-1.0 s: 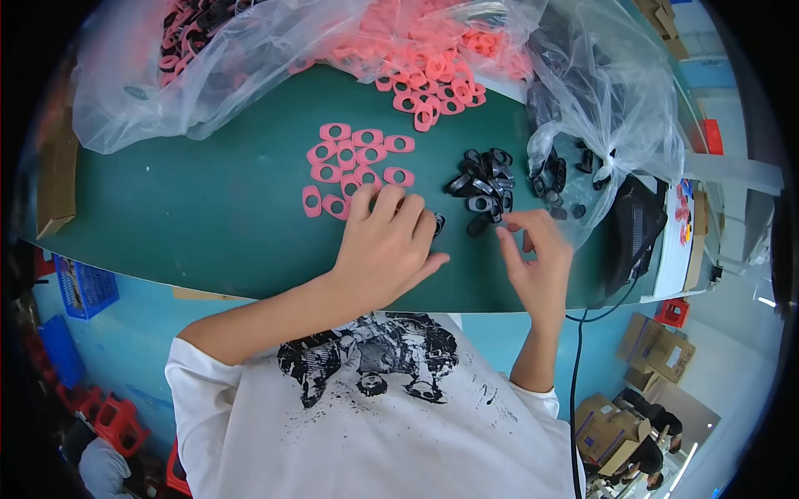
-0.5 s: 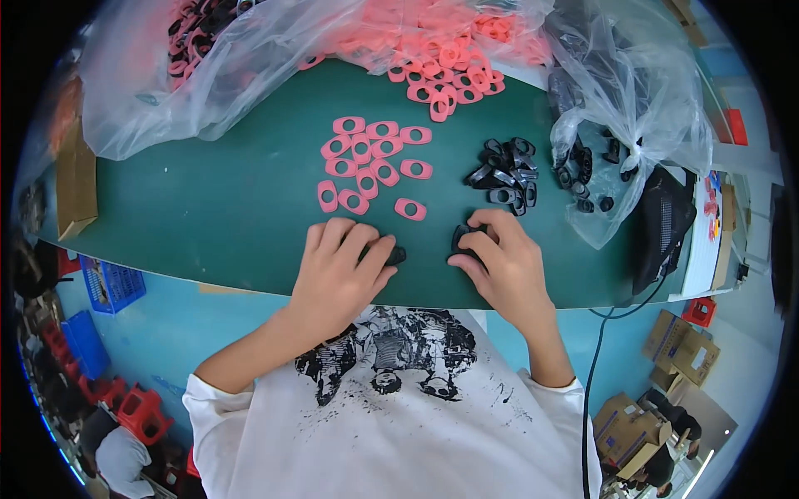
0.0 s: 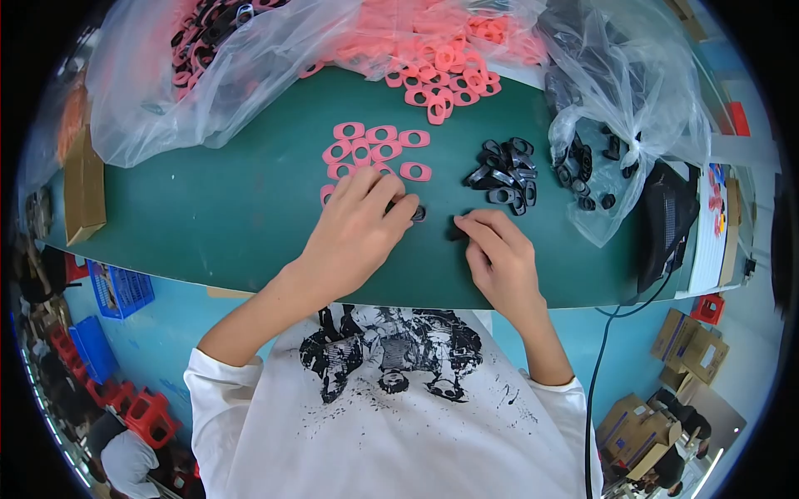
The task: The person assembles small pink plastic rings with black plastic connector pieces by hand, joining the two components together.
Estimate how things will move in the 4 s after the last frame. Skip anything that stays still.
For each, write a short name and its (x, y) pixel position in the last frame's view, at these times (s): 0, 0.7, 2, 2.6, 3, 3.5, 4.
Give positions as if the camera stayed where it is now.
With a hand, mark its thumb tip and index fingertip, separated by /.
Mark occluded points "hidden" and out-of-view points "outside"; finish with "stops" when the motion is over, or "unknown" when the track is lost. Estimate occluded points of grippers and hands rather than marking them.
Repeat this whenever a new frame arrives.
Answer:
black plastic connector: (416, 215) (416, 215) (412, 235) (435, 233) (439, 234) (402, 252) (402, 254)
black plastic connector: (457, 228) (454, 228) (412, 177) (422, 198) (428, 213) (437, 232) (437, 232)
black plastic connector: hidden hidden hidden (502, 200) (463, 222) (307, 214) (300, 215)
left hand: (396, 226)/(407, 205) (397, 224)/(413, 204) (386, 255)/(392, 240) (411, 258)/(418, 238) (424, 253)/(430, 223) (321, 232)/(303, 196) (306, 234)/(305, 199)
right hand: (472, 236)/(461, 222) (460, 243)/(459, 219) (428, 198)/(420, 186) (487, 229)/(494, 210) (465, 241)/(467, 227) (428, 252)/(420, 244) (539, 219)/(549, 206)

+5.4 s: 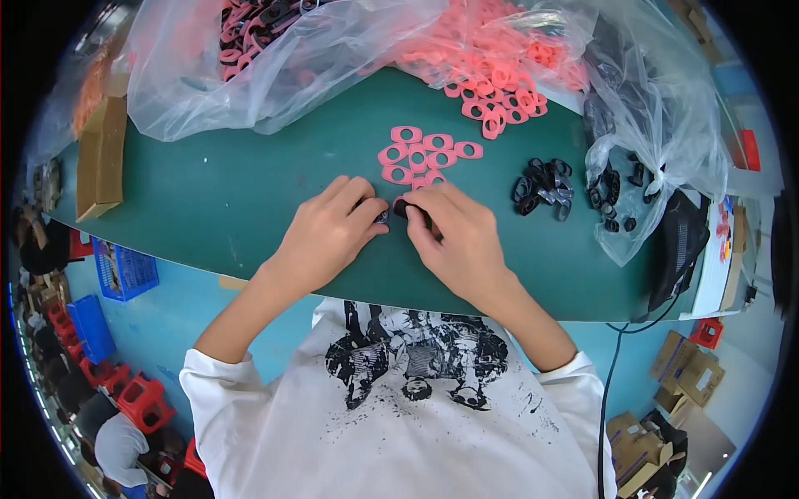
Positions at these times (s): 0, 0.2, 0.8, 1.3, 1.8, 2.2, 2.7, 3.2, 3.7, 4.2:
black plastic connector: (380, 217) (377, 223) (375, 228) (413, 207) (408, 236) (410, 236) (413, 237) (416, 238) (419, 239) (408, 232)
black plastic connector: hidden hidden hidden (526, 203) (512, 214) (493, 211) (478, 202) (479, 203) (441, 176) (443, 178)
left hand: (378, 230)/(380, 208) (375, 238)/(376, 215) (378, 240)/(380, 213) (392, 221)/(402, 206) (387, 249)/(393, 240) (385, 250)/(394, 241) (384, 254)/(389, 248) (391, 255)/(395, 250) (397, 255)/(399, 247) (390, 250)/(392, 236)
right hand: (414, 212)/(409, 199) (415, 212)/(416, 205) (426, 203)/(432, 200) (537, 219)/(547, 216) (516, 232)/(522, 220) (496, 227)/(500, 212) (492, 214)/(486, 192) (483, 213)/(481, 190) (443, 192)/(446, 183) (447, 199)/(444, 186)

